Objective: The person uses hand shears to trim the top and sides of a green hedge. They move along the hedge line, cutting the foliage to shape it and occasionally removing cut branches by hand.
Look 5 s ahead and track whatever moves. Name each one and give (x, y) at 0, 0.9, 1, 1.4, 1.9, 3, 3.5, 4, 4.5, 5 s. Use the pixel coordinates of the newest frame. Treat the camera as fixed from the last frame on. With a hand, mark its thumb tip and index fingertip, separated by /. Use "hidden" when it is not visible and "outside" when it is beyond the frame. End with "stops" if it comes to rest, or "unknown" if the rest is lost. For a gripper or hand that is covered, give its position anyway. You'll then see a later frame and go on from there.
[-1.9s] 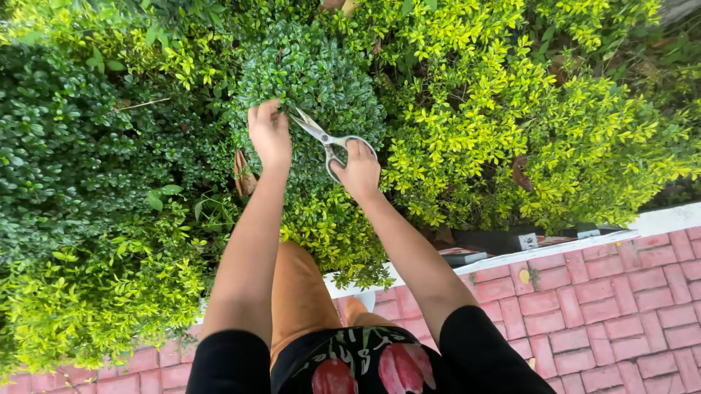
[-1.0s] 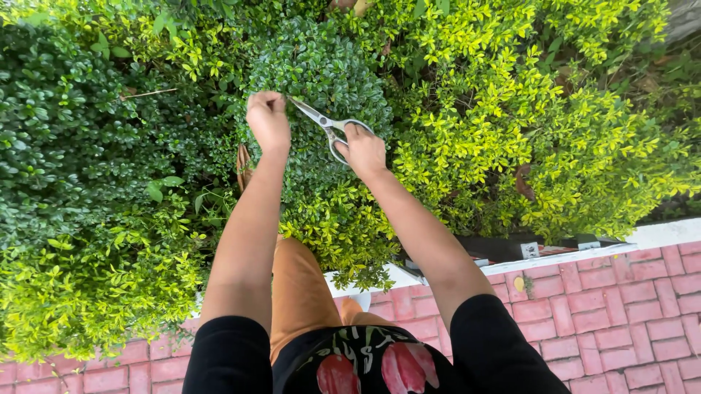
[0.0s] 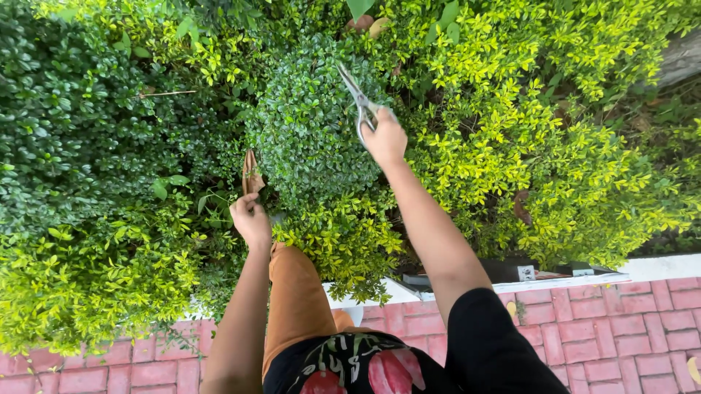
silver hand shears: (360, 102) (357, 81) (335, 84) (279, 84) (270, 72) (350, 156) (351, 153) (328, 157) (362, 187) (362, 177)
left hand: (255, 206)/(255, 197) (259, 226)/(262, 218) (260, 228)/(263, 219) (258, 240)/(262, 233) (254, 238)/(257, 230) (319, 141)/(316, 139) (310, 137)/(310, 137) (296, 120)/(292, 125) (292, 128)/(293, 127) (348, 163)/(349, 160)
right hand: (361, 122)/(374, 121) (358, 100)/(368, 97) (345, 101)/(357, 88) (295, 84)/(296, 73) (288, 85)/(293, 79) (356, 173)/(368, 157) (358, 171)/(369, 163) (333, 160)/(326, 183) (357, 198)/(367, 194) (358, 174)/(355, 185)

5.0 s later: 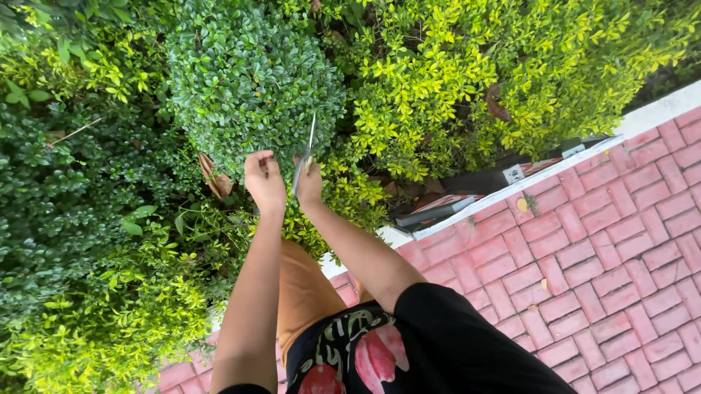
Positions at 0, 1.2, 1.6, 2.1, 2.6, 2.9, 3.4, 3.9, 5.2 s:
silver hand shears: (306, 156) (316, 158) (335, 101) (316, 60) (340, 83) (356, 164) (339, 151) (405, 173) (372, 232)
left hand: (269, 158)/(268, 154) (281, 156)/(269, 134) (286, 156)/(270, 118) (291, 155)/(277, 120) (287, 157)/(275, 122) (288, 169)/(277, 132) (293, 186)/(283, 166) (316, 210)/(312, 196) (283, 257)/(284, 249)
right hand: (298, 156)/(303, 167) (308, 156)/(308, 175) (331, 107)/(343, 113) (315, 60)/(327, 75) (333, 93)/(347, 106) (350, 172)/(358, 183) (338, 165)/(351, 169) (402, 186)/(415, 194) (373, 244)/(382, 246)

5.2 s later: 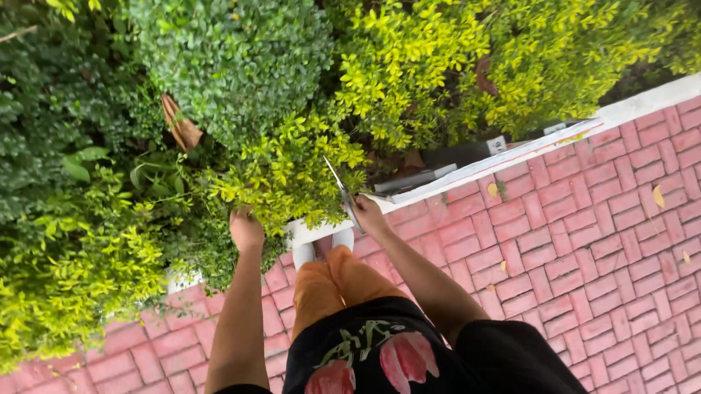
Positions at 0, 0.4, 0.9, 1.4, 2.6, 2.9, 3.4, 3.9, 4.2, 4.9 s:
silver hand shears: (345, 194) (319, 195) (295, 191) (358, 202) (342, 215) (345, 215) (330, 201) (305, 180) (307, 180) (292, 183)
left hand: (249, 216)/(250, 207) (240, 204)/(240, 196) (248, 174)/(248, 173) (268, 164)/(274, 157) (327, 205)/(333, 203) (323, 195)/(323, 193) (283, 190)/(279, 187) (274, 182)/(271, 167) (258, 173)/(260, 171) (277, 202)/(271, 209)
right hand: (346, 206)/(355, 209) (322, 209)/(333, 193) (298, 206)/(312, 189) (356, 217)/(369, 207) (344, 229)/(356, 216) (349, 228)/(358, 216) (337, 216)/(345, 200) (316, 196)/(320, 176) (321, 192)/(322, 179) (307, 196)/(305, 173)

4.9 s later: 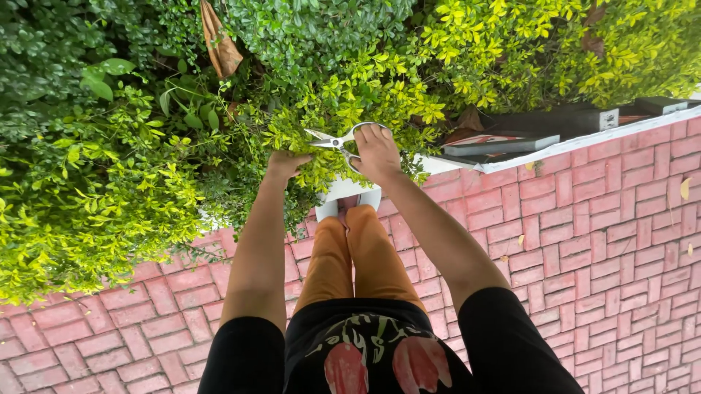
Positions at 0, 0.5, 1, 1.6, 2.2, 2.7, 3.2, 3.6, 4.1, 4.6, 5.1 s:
silver hand shears: (338, 143) (341, 150) (326, 141) (306, 143) (335, 164) (341, 174) (347, 180) (389, 165) (385, 141) (377, 132) (371, 123)
left hand: (310, 156)/(302, 163) (299, 152)/(300, 160) (263, 144)/(256, 146) (280, 143)/(277, 145) (314, 180)/(311, 181) (310, 181)/(307, 178) (262, 140)/(261, 136) (334, 135)/(329, 133) (345, 127)/(340, 128) (322, 110)/(315, 88) (318, 104)/(320, 92)
right hand: (352, 161)/(355, 134) (358, 162)/(357, 141) (345, 152)/(345, 137) (325, 138)/(323, 131) (347, 160)/(345, 155) (357, 177)/(356, 169) (356, 196)/(366, 179) (389, 184)/(398, 161) (388, 160)/(393, 134) (382, 151)/(387, 124) (375, 144)/(381, 118)

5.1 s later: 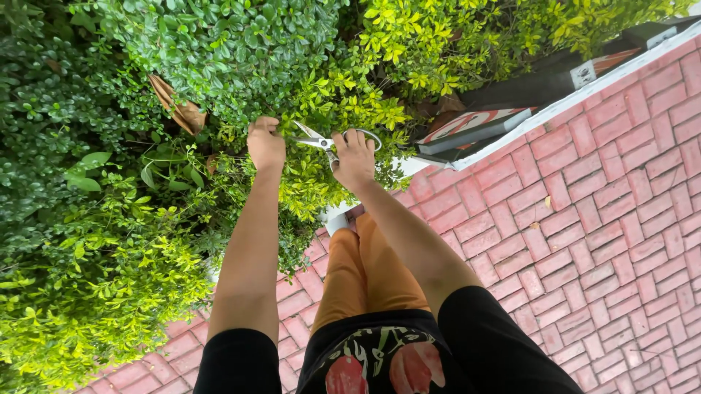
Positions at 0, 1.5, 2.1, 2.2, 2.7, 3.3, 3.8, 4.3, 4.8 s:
silver hand shears: (326, 143) (378, 169) (385, 165) (381, 194) (422, 220) (416, 202) (403, 193) (399, 192) (406, 204)
left hand: (275, 136)/(273, 124) (358, 114)/(362, 108) (383, 117)/(383, 116) (369, 116)/(368, 114) (390, 178)/(401, 165) (398, 184)/(398, 179) (377, 163)/(373, 153) (392, 162)/(394, 153) (347, 169)/(338, 152)
right hand: (337, 162)/(334, 136) (366, 182)/(385, 166) (387, 178)/(396, 163) (388, 205)/(394, 188) (422, 221)/(432, 213) (419, 213)/(421, 196) (405, 203)/(409, 189) (402, 199)/(408, 183) (410, 220)/(414, 204)

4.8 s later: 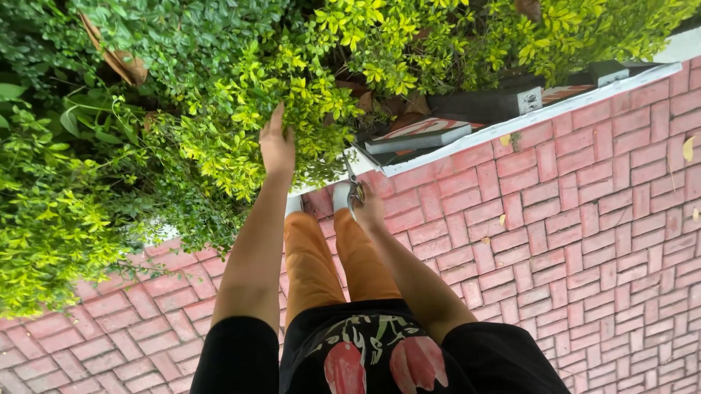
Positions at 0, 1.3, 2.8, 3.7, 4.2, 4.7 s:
silver hand shears: (353, 181) (309, 178) (278, 163) (280, 112) (281, 112) (281, 103)
left hand: (289, 130)/(280, 107) (277, 182)/(282, 174) (204, 172)/(201, 167) (227, 100)/(226, 91) (237, 104)/(236, 93) (255, 85)/(257, 78)
right hand: (354, 198)/(360, 181) (317, 193)/(313, 174) (296, 177)/(286, 154) (296, 130)/(289, 107) (301, 124)/(293, 109) (290, 126)/(292, 98)

